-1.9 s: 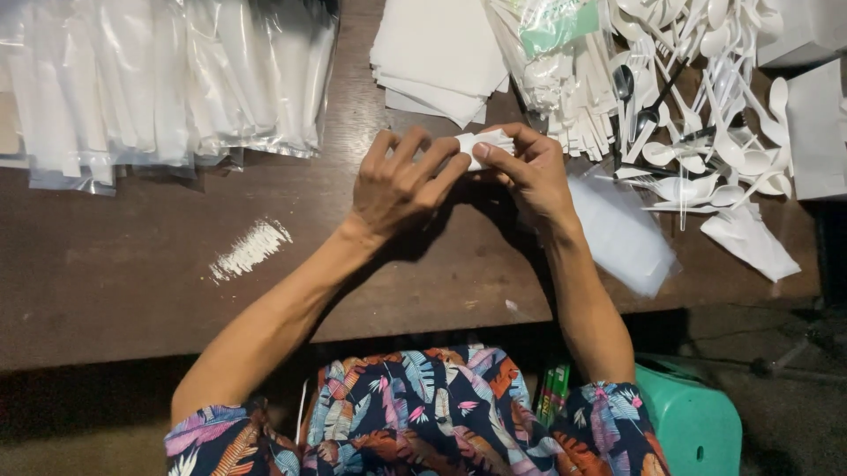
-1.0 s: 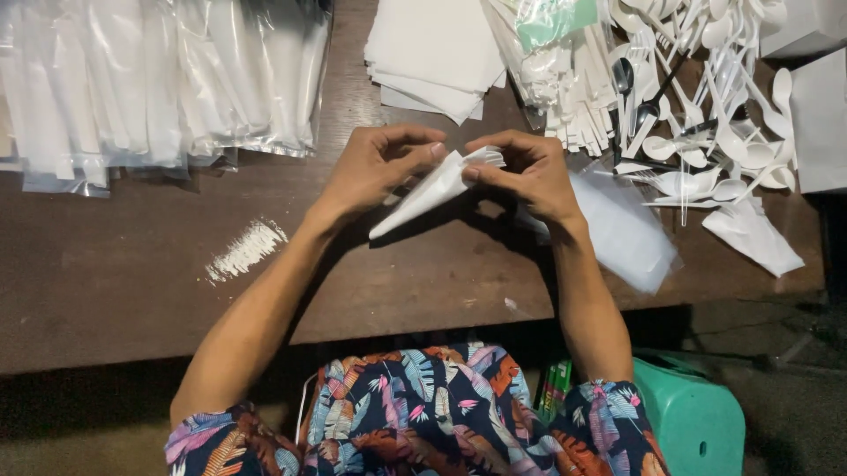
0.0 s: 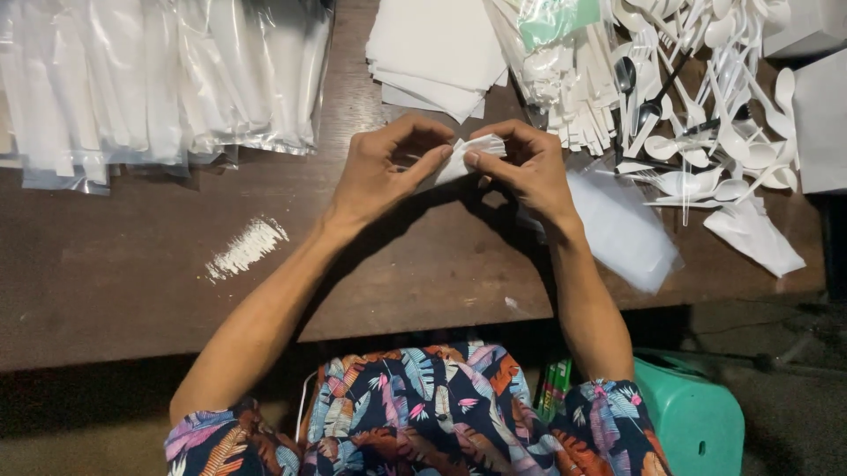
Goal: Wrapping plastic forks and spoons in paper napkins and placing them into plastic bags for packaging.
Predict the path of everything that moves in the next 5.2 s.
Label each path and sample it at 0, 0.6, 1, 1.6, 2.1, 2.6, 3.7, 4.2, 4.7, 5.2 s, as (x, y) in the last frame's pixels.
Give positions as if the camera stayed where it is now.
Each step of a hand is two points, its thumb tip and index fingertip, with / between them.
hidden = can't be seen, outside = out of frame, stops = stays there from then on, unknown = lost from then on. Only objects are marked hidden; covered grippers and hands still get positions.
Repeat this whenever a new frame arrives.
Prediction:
napkin-wrapped cutlery bundle: (450, 167) (451, 168) (447, 171) (422, 175) (424, 178) (424, 178) (424, 178) (424, 178) (433, 175) (437, 174)
clear plastic bag: (619, 229) (619, 229) (619, 229) (619, 229) (619, 229) (628, 228) (374, 197) (381, 185) (353, 176) (334, 182)
left hand: (449, 154)/(450, 135) (449, 180)/(453, 168) (445, 183)/(444, 178) (380, 217)/(366, 202) (552, 206)/(542, 196) (596, 187)/(590, 174) (432, 169)/(417, 151) (429, 157)/(416, 139) (386, 141)/(390, 137) (387, 145)/(389, 152)
right hand: (466, 161)/(473, 138) (459, 162)/(481, 134) (458, 172)/(453, 164) (460, 172)/(458, 166) (600, 181)/(601, 166) (652, 226)/(662, 217) (430, 149)/(429, 126) (440, 157)/(444, 151) (460, 177)/(449, 149) (456, 182)/(456, 159)

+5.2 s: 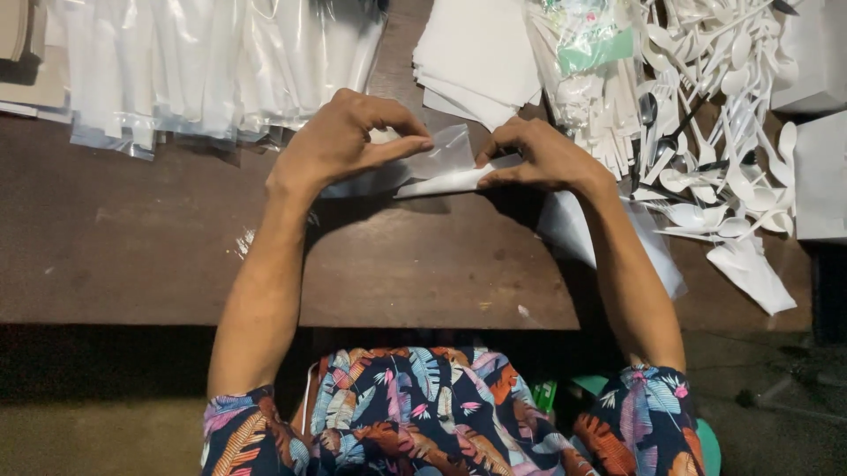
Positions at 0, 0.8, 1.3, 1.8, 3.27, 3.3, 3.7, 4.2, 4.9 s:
napkin-wrapped cutlery bundle: (457, 180) (537, 153) (500, 162) (484, 160) (463, 197) (464, 196) (465, 198) (464, 199) (472, 195)
clear plastic bag: (400, 163) (414, 161) (422, 160) (429, 197) (465, 197) stops
paper-wrapped toothpick: hidden hidden hidden hidden (603, 143) (604, 141) (663, 120) (546, 121) (476, 154)
left hand: (429, 141)/(429, 148) (434, 153)/(433, 141) (447, 174)/(457, 130) (462, 181)/(466, 146) (491, 158)/(483, 146) (491, 158)/(484, 146) (492, 157)/(488, 152) (483, 141)/(485, 153) (482, 130)/(480, 160)
right hand: (480, 188)/(482, 166) (580, 183)/(579, 160) (551, 187)/(545, 163) (511, 172)/(501, 131) (598, 154)/(607, 147) (606, 150)/(613, 143) (696, 119)/(696, 118) (579, 106)/(577, 114) (503, 115)/(503, 113)

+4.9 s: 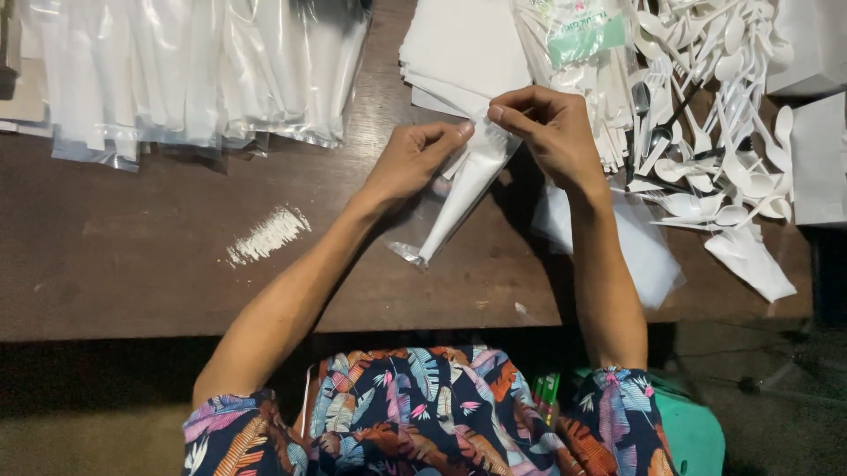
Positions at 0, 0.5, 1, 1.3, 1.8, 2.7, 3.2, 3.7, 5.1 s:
napkin-wrapped cutlery bundle: (463, 192) (463, 190) (481, 178) (493, 160) (501, 153) (461, 111) (211, 26) (217, 39) hidden
clear plastic bag: (454, 193) (454, 190) (472, 172) (489, 153) (496, 149) (458, 111) (208, 30) (214, 43) hidden
paper-wrapped toothpick: (466, 149) (443, 170) (453, 205) (466, 193) (475, 179) (437, 144) hidden hidden hidden
white paper napkin: hidden hidden hidden hidden hidden hidden (455, 36) (455, 36) (479, 59)
left hand: (470, 126)/(470, 156) (469, 129)/(478, 137) (484, 164)/(486, 128) (492, 174)/(495, 157) (490, 189)/(491, 169) (444, 157)/(444, 138) (203, 71)/(186, 78) (203, 30)/(138, 34) (445, 65)/(449, 59)
right hand: (492, 109)/(492, 106) (479, 133)/(475, 118) (494, 110)/(513, 78) (507, 102)/(539, 48) (523, 91)/(543, 76) (485, 34)/(493, 32) outside unknown

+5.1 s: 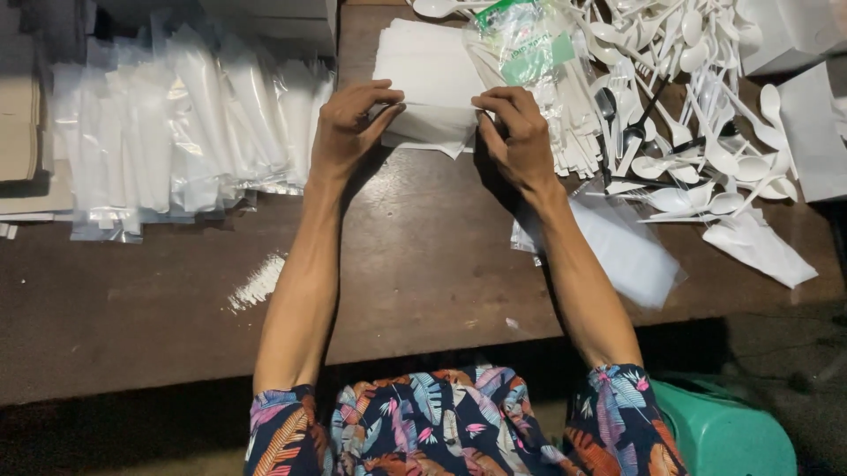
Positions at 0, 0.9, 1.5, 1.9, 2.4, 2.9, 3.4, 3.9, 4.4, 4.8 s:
white paper napkin: (431, 95) (410, 256) (420, 257) stops
white plastic fork: hidden hidden hidden hidden hidden hidden hidden (635, 77) (436, 134) (441, 150)
white plastic spoon: hidden hidden hidden hidden hidden hidden hidden (698, 26) (446, 140) (449, 158)
left hand: (402, 105)/(403, 100) (404, 290)/(397, 239) (399, 310)/(386, 224) (470, 255)/(483, 175) (595, 53)/(592, 50) (579, 72)/(585, 56) (633, 64)/(635, 14) (664, 76)/(664, 56) (426, 106)/(426, 88) (428, 125)/(431, 102)
right hand: (480, 113)/(475, 103) (442, 279)/(437, 247) (454, 294)/(457, 229) (625, 162)/(629, 144) (645, 79)/(647, 59) (637, 78)/(658, 61) (686, 36)/(688, 39) (672, 53)/(661, 53) (451, 173)/(439, 155) (463, 174)/(436, 178)

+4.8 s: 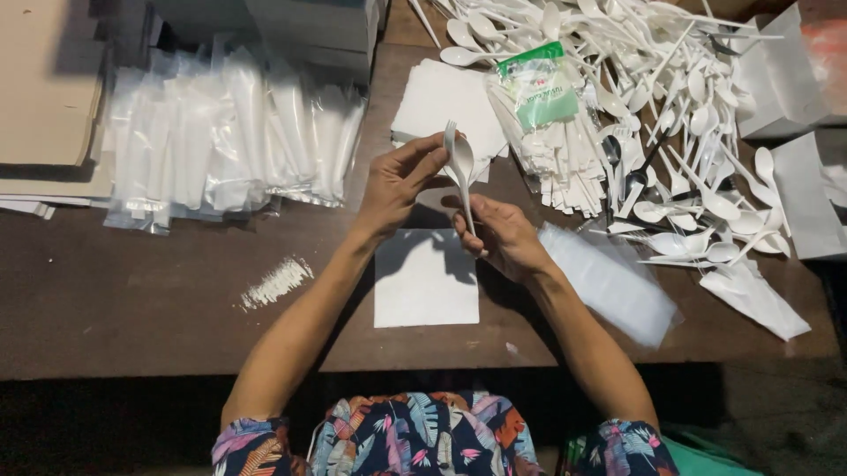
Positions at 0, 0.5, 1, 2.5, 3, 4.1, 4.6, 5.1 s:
white plastic fork: (458, 175) (457, 183) (461, 190) (427, 267) stops
white plastic spoon: (464, 182) (463, 188) (464, 192) (423, 263) (425, 264) (434, 279) (437, 271) (433, 270)
left hand: (448, 150)/(453, 130) (450, 158)/(435, 145) (449, 167)/(432, 138) (396, 240)/(395, 234) (400, 237)/(396, 233) (422, 283)/(436, 265) (425, 266)/(425, 259) (423, 264)/(422, 257)
right hand: (475, 198)/(449, 201) (472, 197)/(456, 205) (473, 197)/(454, 210) (455, 246)/(454, 217) (457, 244)/(456, 223) (461, 246)/(460, 222) (462, 246)/(459, 223) (460, 245)/(466, 231)

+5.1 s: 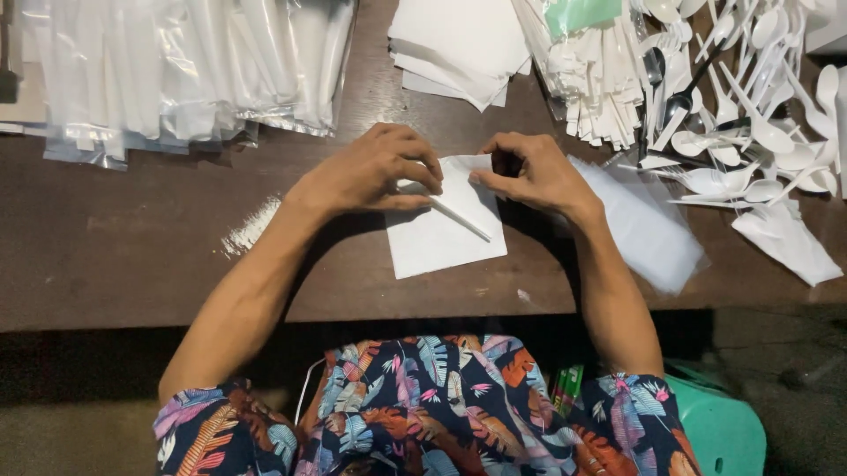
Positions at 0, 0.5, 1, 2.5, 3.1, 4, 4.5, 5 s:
white paper napkin: (446, 218) (444, 220) (433, 230) (440, 226) (454, 140) (470, 113) (462, 128) (457, 158)
white plastic fork: (443, 209) (444, 205) hidden hidden (467, 115) (489, 67) (465, 80) (424, 110)
white plastic spoon: (443, 210) (444, 207) hidden hidden (469, 118) (492, 70) (467, 83) (426, 113)
left hand: (432, 203)/(431, 195) (429, 200)/(426, 192) (427, 206)/(420, 189) (439, 207)/(431, 185) (402, 87)/(409, 53) (440, 138)/(430, 117) (449, 154)/(440, 83) (459, 146)/(447, 108)
right hand: (475, 181)/(482, 164) (474, 183)/(480, 173) (455, 226)/(451, 218) (458, 217)/(470, 203) (485, 159)/(483, 155) (490, 122)/(495, 113) (470, 140)/(473, 129) (441, 178)/(446, 166)

